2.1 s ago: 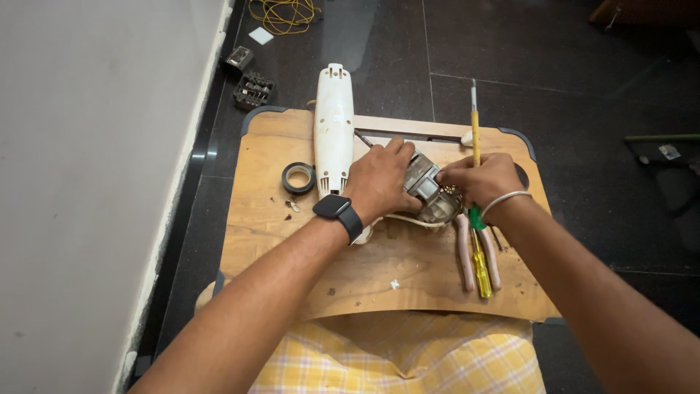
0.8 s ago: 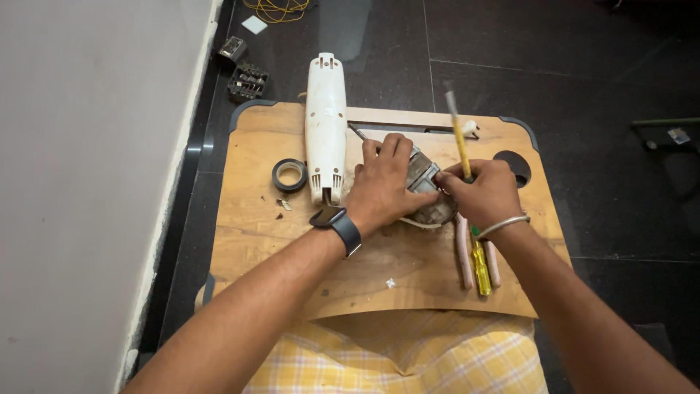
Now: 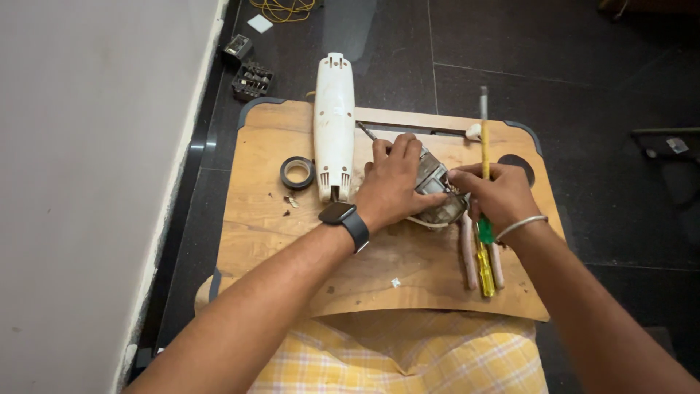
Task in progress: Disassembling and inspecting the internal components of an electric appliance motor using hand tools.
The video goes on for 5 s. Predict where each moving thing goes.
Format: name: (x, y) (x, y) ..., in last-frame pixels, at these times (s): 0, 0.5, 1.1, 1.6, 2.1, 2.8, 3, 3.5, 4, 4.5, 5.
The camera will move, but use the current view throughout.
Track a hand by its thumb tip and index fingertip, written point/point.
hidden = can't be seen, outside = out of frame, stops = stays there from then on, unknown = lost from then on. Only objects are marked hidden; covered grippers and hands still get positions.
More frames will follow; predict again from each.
right hand: (451, 179)/(453, 180) (451, 179)/(450, 182) (452, 180)/(450, 182) (455, 178)/(452, 182) (449, 176)/(451, 181) (450, 176)/(450, 181) (448, 178)/(452, 175) (451, 182)/(450, 181) (459, 167)/(461, 177) (453, 178)/(454, 178) (457, 174)/(456, 176)

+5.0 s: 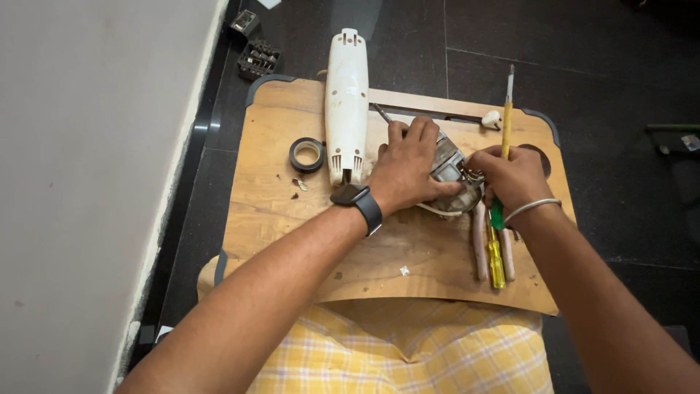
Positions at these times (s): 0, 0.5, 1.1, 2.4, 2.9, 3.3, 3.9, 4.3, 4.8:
green-handled screwdriver with yellow shaft: (505, 148) (530, 146) (510, 202) (509, 198) (509, 200) (515, 196) (513, 197) stops
right hand: (473, 161)/(471, 163) (495, 158)/(495, 163) (524, 235)/(526, 215) (529, 236)/(530, 212) (529, 223)/(528, 214) (533, 231)/(541, 208) (520, 219)/(531, 213) (504, 207)/(524, 206) (523, 215)/(522, 201)

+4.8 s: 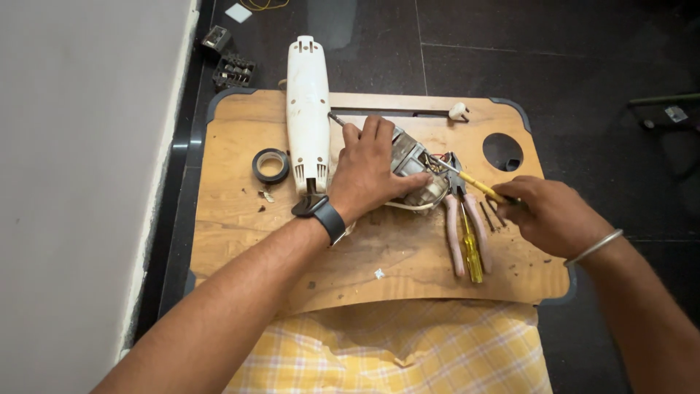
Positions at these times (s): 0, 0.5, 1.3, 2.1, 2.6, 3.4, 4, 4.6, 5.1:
green-handled screwdriver with yellow shaft: (485, 188) (485, 188) (522, 173) (468, 138) (458, 133) (460, 135) (464, 136) (502, 186) (396, 253)
right hand: (499, 209)/(498, 195) (488, 216)/(499, 201) (488, 192)/(504, 196) (439, 154)/(436, 157) (434, 148)/(435, 155) (433, 153)/(432, 156) (433, 152)/(430, 156) (490, 186)/(488, 198) (412, 267)/(399, 253)

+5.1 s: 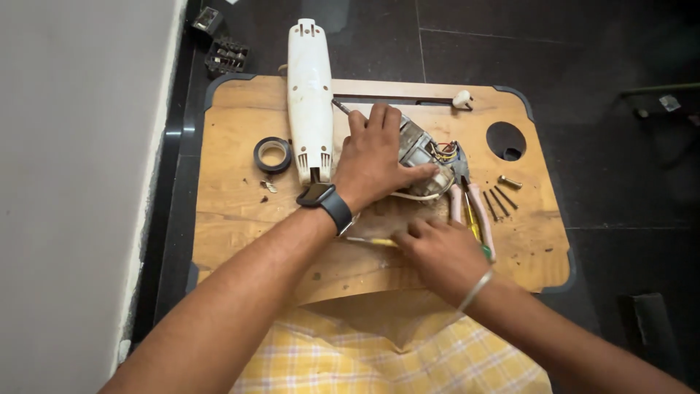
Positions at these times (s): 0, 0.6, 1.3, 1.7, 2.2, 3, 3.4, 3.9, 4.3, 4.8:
green-handled screwdriver with yellow shaft: (398, 243) (387, 224) stops
translucent yellow tester screwdriver: (472, 223) (469, 220) (474, 107) (498, 100) (490, 107) (487, 110) (495, 106) (470, 120) (461, 125) (484, 102)
right hand: (414, 256)/(401, 243) (471, 239)/(488, 237) (489, 116)/(482, 100) (522, 74)/(509, 86) (505, 78)/(498, 90) (501, 82)/(498, 91) (512, 68)/(512, 79) (469, 101)/(482, 96) (457, 108)/(471, 99) (493, 92)/(500, 87)

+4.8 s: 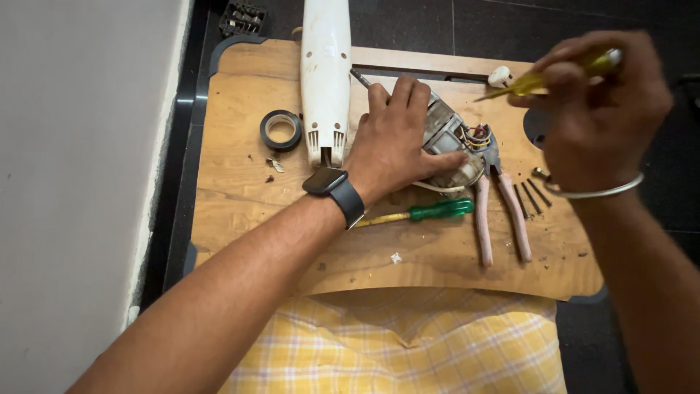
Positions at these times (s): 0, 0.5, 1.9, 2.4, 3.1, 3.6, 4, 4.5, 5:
translucent yellow tester screwdriver: (538, 81) (523, 96) (507, 105) (546, 89) (544, 95) (538, 99) stops
left hand: (463, 162)/(423, 87) (464, 161)/(421, 88) (462, 161)/(421, 87) (458, 139)/(418, 97) (458, 139)/(458, 126) (459, 141)/(457, 128) (459, 141)/(456, 127) (462, 143)/(459, 132) (456, 145)/(458, 131)
right hand: (550, 69)/(559, 63) (540, 67)/(545, 68) (517, 80)/(525, 79) (569, 59)/(567, 62) (558, 55)/(565, 63) (551, 61)/(557, 67) (551, 61)/(558, 71) (560, 64)/(559, 70) (560, 65)/(558, 67)

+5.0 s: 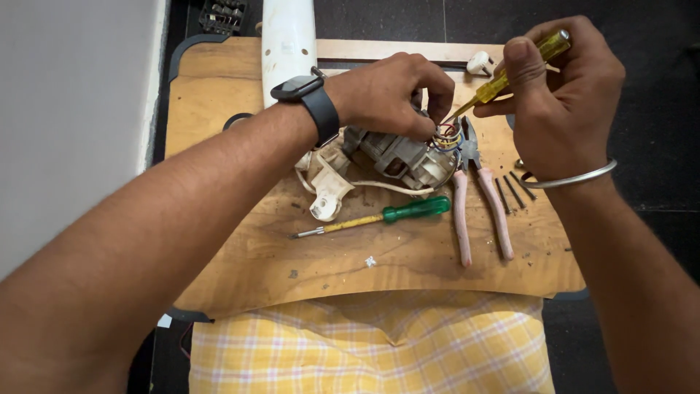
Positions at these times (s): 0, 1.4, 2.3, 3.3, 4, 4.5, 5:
translucent yellow tester screwdriver: (499, 84) (508, 117) (459, 141) (486, 133) (483, 140) (481, 141) (467, 141)
left hand: (428, 132)/(430, 117) (424, 160)/(430, 113) (431, 141)/(430, 113) stops
right hand: (515, 43)/(519, 46) (520, 92)/(528, 99) (474, 137)/(480, 146) (494, 127)/(491, 144) (477, 153)/(493, 141) (468, 161)/(491, 143) (456, 161)/(468, 146)

